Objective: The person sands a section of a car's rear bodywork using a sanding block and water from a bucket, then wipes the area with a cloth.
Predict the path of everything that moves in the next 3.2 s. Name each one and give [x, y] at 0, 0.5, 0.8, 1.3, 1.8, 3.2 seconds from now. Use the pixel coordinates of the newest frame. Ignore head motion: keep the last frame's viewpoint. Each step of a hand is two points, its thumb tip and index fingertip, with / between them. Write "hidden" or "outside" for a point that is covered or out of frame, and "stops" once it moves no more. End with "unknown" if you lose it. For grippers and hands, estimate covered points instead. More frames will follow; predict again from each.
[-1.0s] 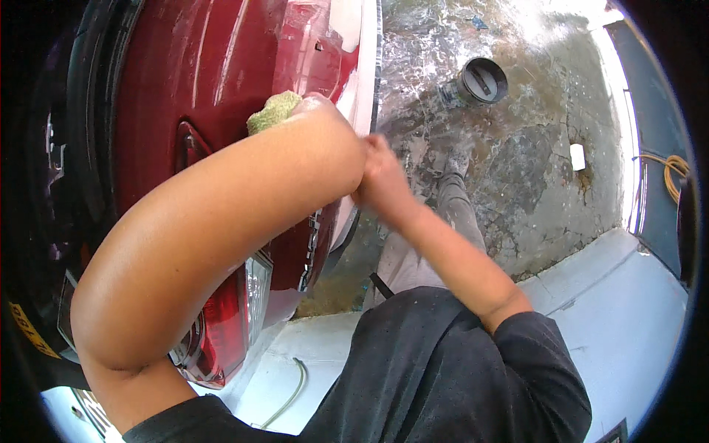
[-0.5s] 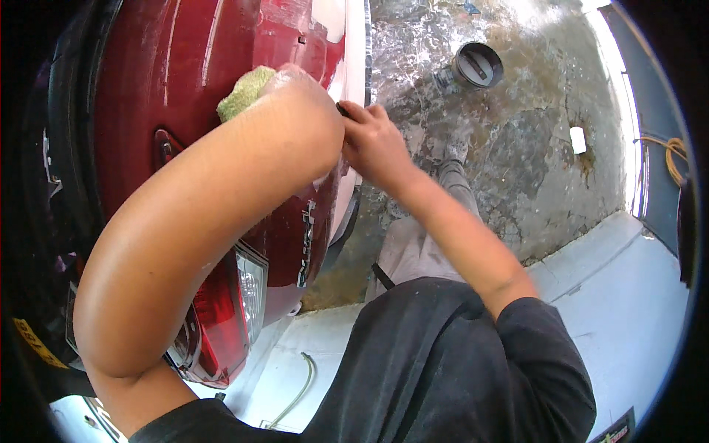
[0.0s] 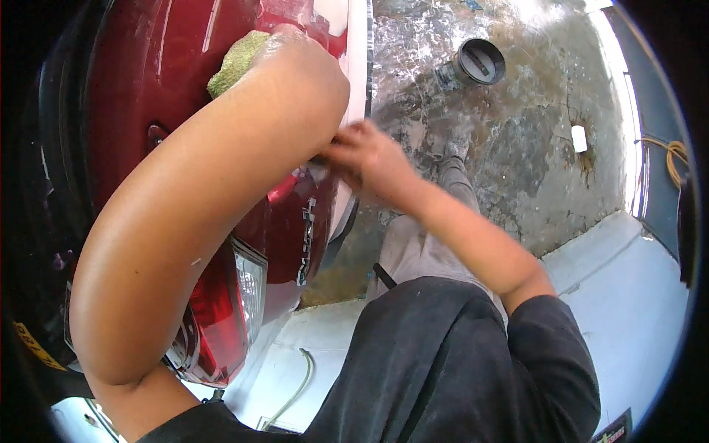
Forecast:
yellow-green cloth: [237, 63] [237, 65] [249, 64] [251, 75] [244, 61] [240, 68]
dark sanding block: [321, 161] [315, 168] [321, 165] [331, 160] [340, 154] [319, 174]
left hand: [295, 106]/[292, 100] [300, 107]/[299, 103] [299, 112]/[297, 107] [299, 138]/[298, 130] [309, 116]/[312, 107] [299, 117]/[300, 107]
right hand: [338, 155]/[317, 133] [330, 170]/[313, 148] [328, 170]/[312, 143] [335, 155]/[323, 140] [339, 141]/[321, 123] [331, 160]/[312, 142]

